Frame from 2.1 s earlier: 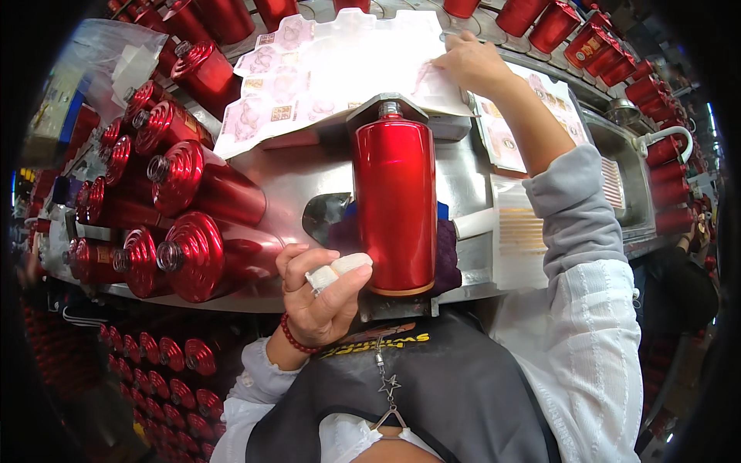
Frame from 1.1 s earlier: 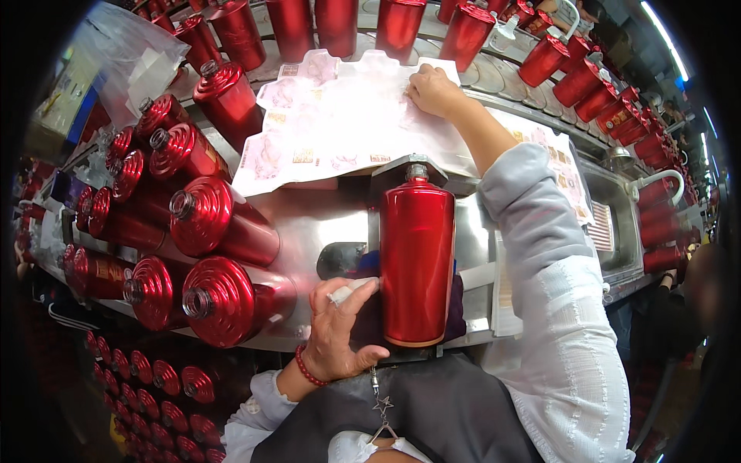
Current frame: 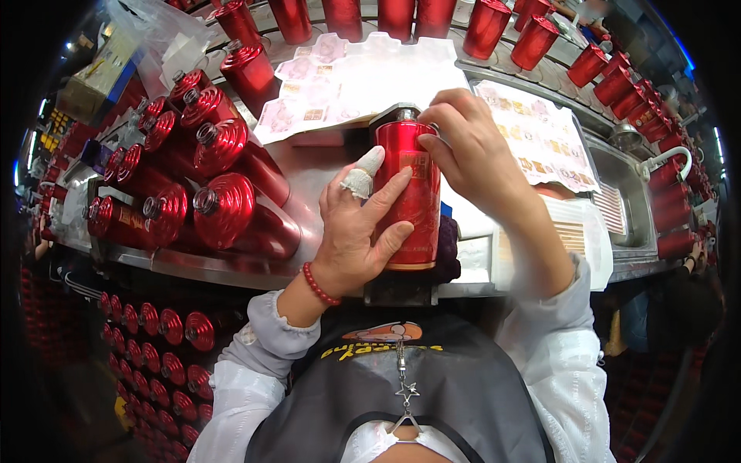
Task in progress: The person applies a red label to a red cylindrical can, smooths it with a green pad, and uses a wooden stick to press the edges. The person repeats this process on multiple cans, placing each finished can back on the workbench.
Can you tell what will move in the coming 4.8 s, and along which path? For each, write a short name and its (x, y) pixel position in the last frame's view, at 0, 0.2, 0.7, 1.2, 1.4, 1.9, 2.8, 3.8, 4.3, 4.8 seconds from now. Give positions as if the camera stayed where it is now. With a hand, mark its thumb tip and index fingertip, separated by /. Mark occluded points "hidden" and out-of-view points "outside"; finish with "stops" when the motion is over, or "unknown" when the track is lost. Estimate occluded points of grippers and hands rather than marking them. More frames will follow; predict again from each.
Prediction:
green squeegee pad: hidden hidden hidden hidden hidden hidden hidden (440, 135) (446, 202) (450, 208)
left hand: (407, 230)/(402, 174) (411, 228)/(401, 168) (412, 229)/(402, 165) (410, 231)/(405, 170) (411, 230)/(406, 169) (403, 228)/(401, 164) (400, 241)/(399, 169) (399, 234)/(378, 142) (380, 223)/(352, 164) (340, 211)/(323, 186)
right hand: (428, 144)/(428, 127) (425, 205)/(422, 159) (420, 221)/(420, 170) (424, 222)/(421, 171) (423, 224)/(419, 173) (427, 226)/(428, 169) (420, 249)/(424, 174) (421, 148)/(431, 131) (433, 191)/(444, 181) (406, 222)/(400, 211)

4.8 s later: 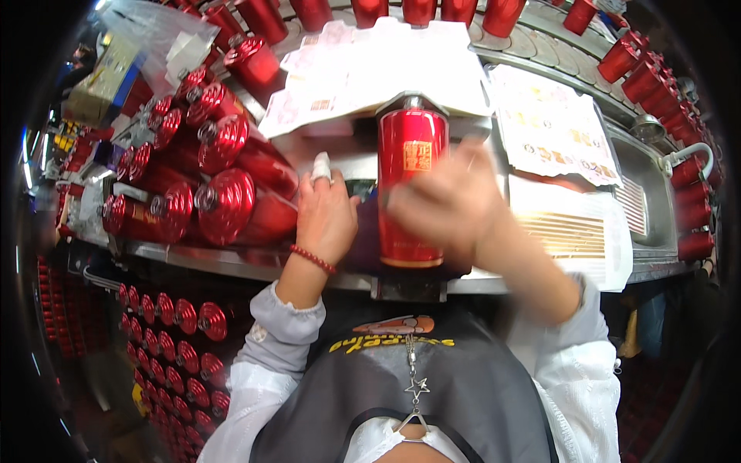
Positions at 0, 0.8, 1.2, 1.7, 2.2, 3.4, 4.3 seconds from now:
green squeegee pad: (463, 201) (470, 208) (458, 178) (460, 223) (462, 206) hidden hidden
dark green squeegee pad: (360, 189) (360, 206) (376, 180) (371, 218) (373, 198) (334, 255) hidden
decal label with large gold characters: hidden hidden hidden hidden hidden (591, 179) (559, 140)
left hand: (352, 201)/(335, 175) (360, 191)/(356, 176) (367, 164)/(368, 150) (360, 208)/(360, 191) (366, 186)/(369, 171) (315, 212)/(333, 239) (401, 252)/(375, 185)
right hand: (414, 216)/(407, 205) (465, 192)/(467, 178) (452, 158)/(454, 145) (455, 207)/(459, 192) (458, 191)/(455, 179) (599, 123)/(610, 131) (618, 101)/(627, 105)

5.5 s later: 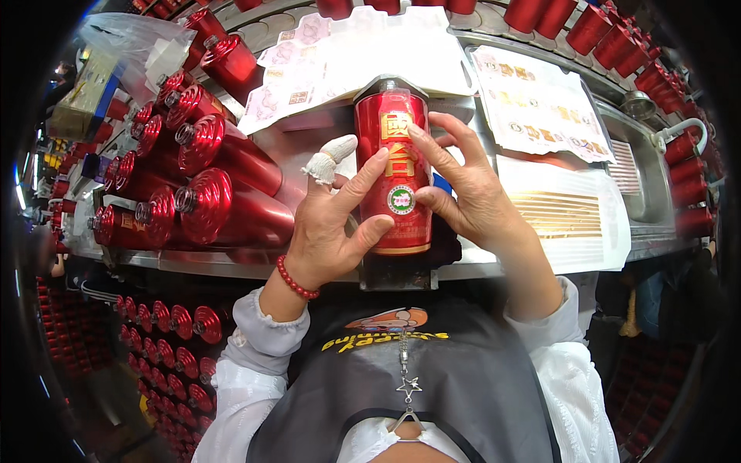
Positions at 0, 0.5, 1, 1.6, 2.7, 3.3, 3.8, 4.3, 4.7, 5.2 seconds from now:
green squeegee pad: hidden hidden hidden hidden hidden hidden hidden hidden (408, 98) (400, 142)
left hand: (392, 222)/(380, 156) (396, 228)/(385, 158) (400, 196)/(388, 126) (397, 205)/(385, 127) (394, 226)/(385, 135) (392, 197)/(383, 132) (395, 198)/(390, 133) (405, 190)/(409, 131) (410, 194)/(405, 137) (283, 141)/(328, 161)
right hand: (413, 195)/(410, 130) (410, 209)/(409, 140) (411, 185)/(406, 121) (418, 200)/(422, 120) (421, 238)/(426, 132) (417, 216)/(414, 133) (415, 214)/(412, 137) (450, 162)/(448, 118) (394, 80)/(399, 61) (408, 186)/(399, 168)

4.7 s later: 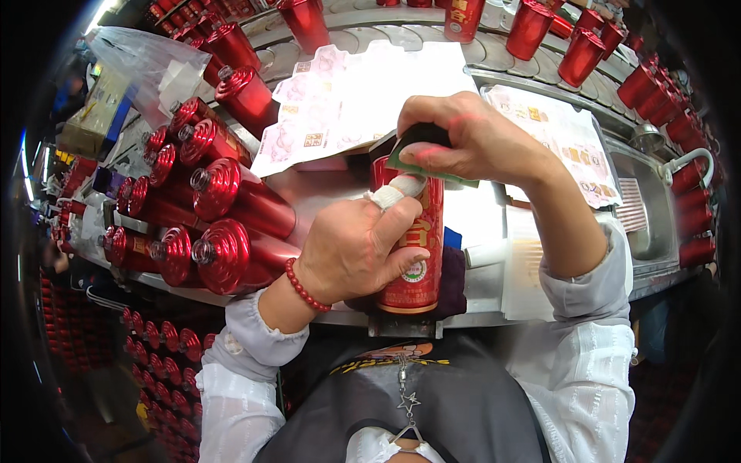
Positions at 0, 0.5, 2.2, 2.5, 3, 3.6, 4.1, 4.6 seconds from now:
green squeegee pad: (426, 156) (416, 206) (463, 258) (416, 295) (462, 172) (483, 198) (476, 150) (460, 192)
dark green squeegee pad: hidden (338, 236) (355, 264) (353, 267) (350, 255) hidden hidden (336, 253)
left hand: (423, 253)/(421, 199) (299, 188)/(343, 212) (352, 257)/(347, 232) (351, 261)/(345, 236) (350, 249)/(343, 229) (429, 234)/(434, 177) (428, 216)/(434, 162) (410, 314)/(370, 239)
right hand: (412, 137)/(418, 116) (421, 249)/(414, 234) (455, 251)/(465, 231) (417, 299)/(408, 293) (452, 157)/(455, 147) (477, 184)/(479, 173) (468, 133)/(467, 126) (412, 227)/(411, 211)

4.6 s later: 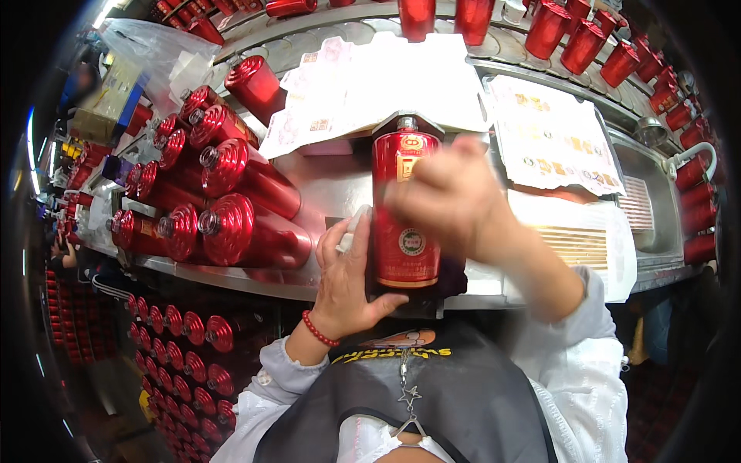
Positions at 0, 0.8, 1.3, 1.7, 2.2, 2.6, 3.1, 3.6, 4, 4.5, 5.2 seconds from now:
green squeegee pad: (461, 169) (430, 236) (374, 321) (467, 251) (448, 243) (398, 261) (448, 229) (470, 214) (473, 221) (458, 209) (468, 207)
left hand: (412, 291)/(374, 214) (419, 279)/(378, 204) (412, 274)/(375, 202) (405, 273)/(387, 226) (401, 282)/(408, 259) (393, 265)/(373, 214) (407, 303)/(403, 219) (435, 248)/(442, 196) (427, 234)/(436, 175) (394, 209)/(395, 154) (411, 159)/(412, 118)
right hand: (415, 202)/(413, 185) (423, 214)/(434, 199) (403, 308)/(389, 294) (461, 235)/(465, 229) (445, 226)/(449, 222) (420, 274)/(412, 265) (439, 220)/(441, 212) (475, 192)/(471, 194) (477, 200)/(471, 203) (457, 188)/(453, 191) (461, 187)/(465, 185)

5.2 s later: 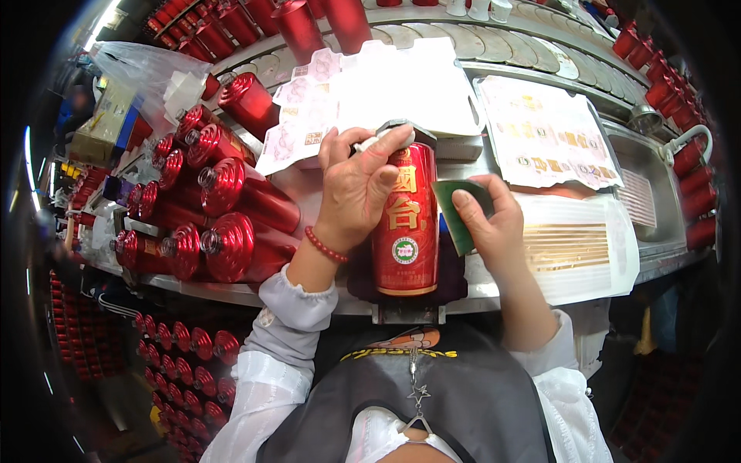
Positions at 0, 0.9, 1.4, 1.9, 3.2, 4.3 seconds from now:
red cylindrical bottle: (404, 215) (404, 215) (404, 215) (404, 215) (403, 211) (153, 277)
green squeegee pad: (461, 212) (448, 198) (454, 197) (422, 233) hidden hidden
left hand: (399, 170)/(398, 127) (430, 275)/(415, 191) (388, 263)/(373, 196) (396, 296)/(374, 220) (400, 255)/(371, 184) (117, 258)/(114, 255)
right hand: (453, 192)/(457, 189) (443, 176)/(443, 177) (445, 177)/(451, 176) (431, 241)/(429, 227) (477, 260)/(471, 225) (327, 299)/(289, 286)

